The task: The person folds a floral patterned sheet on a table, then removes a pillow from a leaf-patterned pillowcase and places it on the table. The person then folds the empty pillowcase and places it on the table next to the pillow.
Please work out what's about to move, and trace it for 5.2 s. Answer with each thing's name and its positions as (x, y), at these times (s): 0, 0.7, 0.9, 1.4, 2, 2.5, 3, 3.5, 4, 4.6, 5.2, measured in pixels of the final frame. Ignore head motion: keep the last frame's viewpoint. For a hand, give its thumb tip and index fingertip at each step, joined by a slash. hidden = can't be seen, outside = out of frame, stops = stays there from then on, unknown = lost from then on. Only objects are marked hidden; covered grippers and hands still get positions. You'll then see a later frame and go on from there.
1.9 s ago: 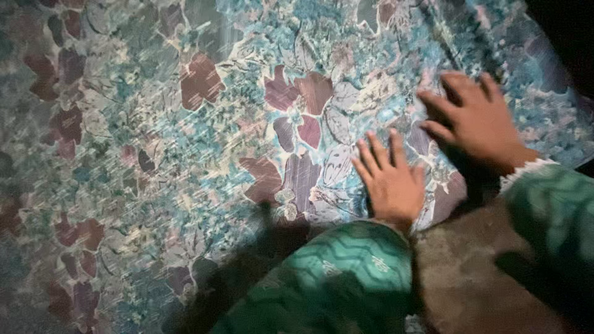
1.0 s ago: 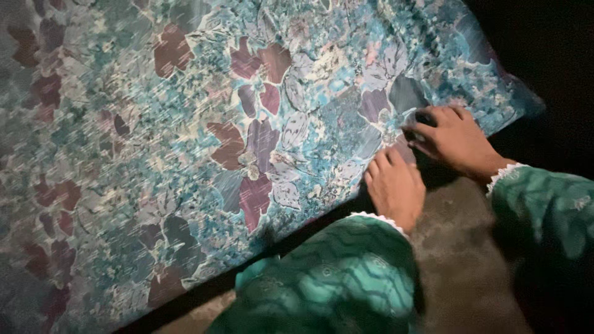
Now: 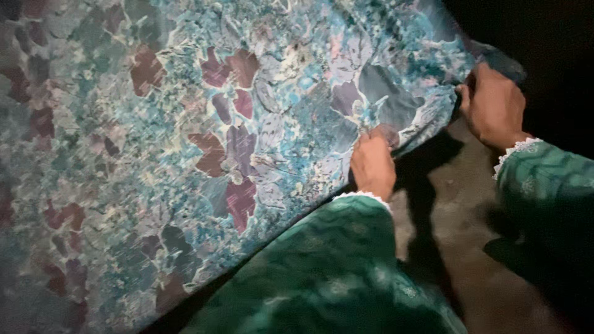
blue floral sheet: (176, 139) (164, 123) (160, 113) (130, 89) (114, 57) (129, 25) outside outside (197, 92) (128, 107) (128, 107)
left hand: (384, 149)/(379, 138) (388, 125)/(373, 92) (380, 114)/(361, 77) (297, 43)/(278, 24) (290, 21)/outside outside outside (445, 61)/(460, 21) (434, 158)/(416, 111) (437, 161)/(411, 144) (397, 220)/(356, 174)
right hand: (461, 88)/(478, 87) (463, 60)/(475, 55) (470, 56)/(481, 54) (324, 45)/(316, 23) (320, 13)/outside (360, 13)/outside (396, 15)/outside (472, 80)/(500, 59) (426, 102)/(467, 65) (445, 127)/(492, 114) (384, 246)/(393, 220)

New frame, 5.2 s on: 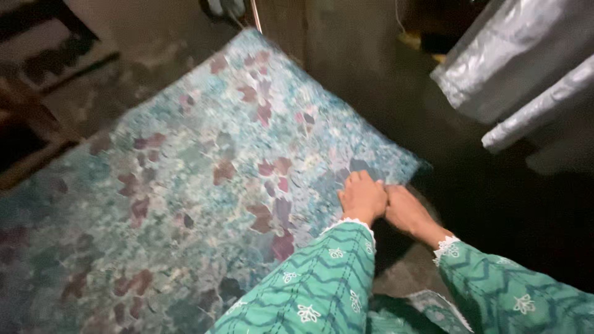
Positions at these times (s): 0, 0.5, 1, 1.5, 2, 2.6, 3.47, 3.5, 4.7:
left hand: (381, 182)/(363, 175) (320, 281)/(304, 248) outside outside outside outside outside outside outside
right hand: (381, 202)/(382, 197) (328, 285)/(348, 263) outside outside outside outside outside outside outside

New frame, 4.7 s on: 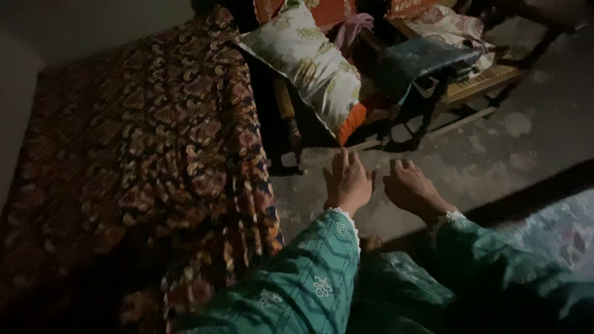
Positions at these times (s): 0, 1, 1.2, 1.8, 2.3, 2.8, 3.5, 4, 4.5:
orange striped pillow: (352, 122) (352, 122) (352, 122) (391, 123) (418, 165) (440, 274) outside outside outside
leaf-patterned pillowcase: (306, 70) (306, 70) (306, 70) (329, 56) (351, 89) (371, 162) (548, 290) outside outside
left hand: (371, 171)/(351, 149) (321, 54)/(323, 38) (314, 54)/(319, 38) (342, 49)/(347, 48) (362, 79)/(364, 79) (381, 134)/(393, 126) (580, 256)/(585, 250) outside outside
right hand: (386, 181)/(394, 168) (337, 75)/(350, 73) (326, 81)/(340, 73) (360, 80)/(365, 72) (380, 107)/(384, 107) (405, 186)/(415, 186) outside outside outside

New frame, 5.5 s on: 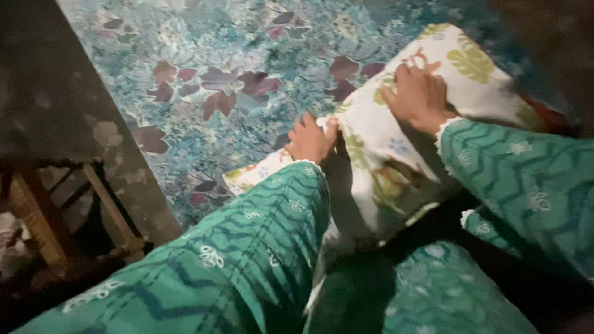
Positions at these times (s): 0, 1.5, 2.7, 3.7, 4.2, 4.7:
orange striped pillow: (543, 111) (469, 62) (459, 66) (247, 30) (253, 28) (252, 31)
leaf-patterned pillowcase: (381, 153) (371, 155) (356, 158) (293, 152) (298, 148) (293, 149)
left hand: (336, 121)/(306, 113) (325, 138)/(318, 129) (287, 131)/(286, 138) (222, 143)/(221, 147) (220, 92)/(224, 99) (221, 120)/(225, 130)
right hand: (385, 89)/(400, 81) (342, 108)/(349, 106) (349, 130)/(359, 138) (309, 82)/(315, 83) (328, 62)/(333, 70) (331, 90)/(339, 90)

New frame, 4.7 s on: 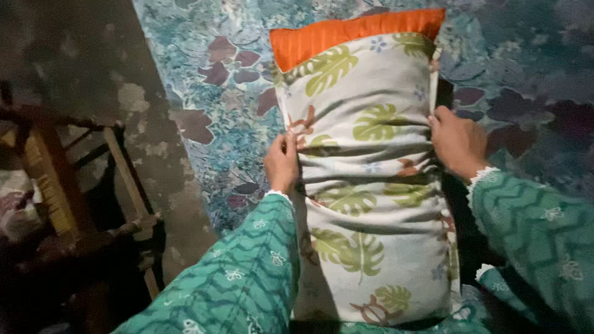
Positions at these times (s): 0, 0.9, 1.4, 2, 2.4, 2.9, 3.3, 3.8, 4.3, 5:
orange striped pillow: (353, 33) (368, 32) (357, 44) outside (312, 63) (305, 65) (316, 85) (313, 71) (345, 76) (333, 105)
leaf-patterned pillowcase: (369, 181) (374, 179) (371, 191) (397, 172) (412, 179) (406, 194) (405, 209) (398, 184) (419, 211) (416, 221)
left hand: (292, 133)/(290, 143) (392, 102)/(386, 99) (372, 122)/(363, 127) (319, 114)/(327, 110) (323, 163)/(310, 150) (341, 133)/(338, 126) (358, 184)/(351, 181) (400, 141)/(384, 124) (421, 182)/(403, 175) (358, 209)/(353, 200)
right hand: (431, 119)/(437, 120) (423, 100)/(426, 92) (423, 113)/(417, 118) (364, 70)/(395, 89) (345, 186)/(353, 178) (391, 122)/(392, 112) (398, 153)/(403, 144) (413, 91)/(419, 92) (445, 135)/(452, 140) (394, 186)/(396, 172)

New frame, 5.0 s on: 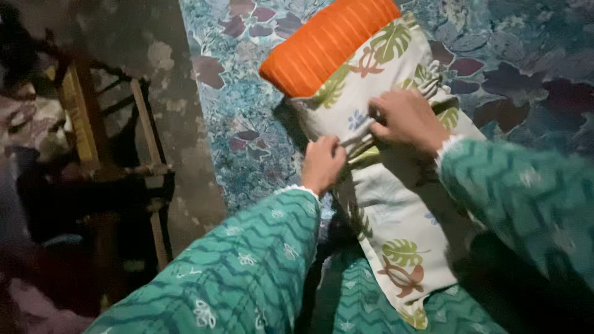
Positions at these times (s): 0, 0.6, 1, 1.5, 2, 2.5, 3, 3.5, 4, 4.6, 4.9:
orange striped pillow: (327, 45) (319, 56) (338, 9) (288, 57) (273, 75) (267, 80) (281, 79) (292, 72) (289, 77) outside outside
leaf-patterned pillowcase: (390, 162) (400, 166) (450, 166) (371, 180) (349, 196) (342, 199) (353, 197) (354, 189) (362, 191) (404, 153) (389, 166)
left hand: (340, 148)/(338, 143) (333, 150)/(330, 148) (349, 133)/(373, 128) (309, 169)/(324, 163) (308, 175)/(302, 161) (318, 179)/(305, 168) (327, 165)/(324, 165) (285, 159)/(280, 159) (287, 192)/(283, 195) (321, 131)/(340, 139) (319, 159)/(338, 160)
right hand: (373, 126)/(376, 114) (444, 123)/(453, 142) (466, 132)/(474, 118) (341, 204)/(344, 189) (356, 150)/(351, 133) (374, 144)/(366, 129) (375, 147)/(376, 140) (389, 121)/(394, 124) (406, 127)/(410, 130) (410, 38)/(413, 46) (318, 127)/(323, 115)

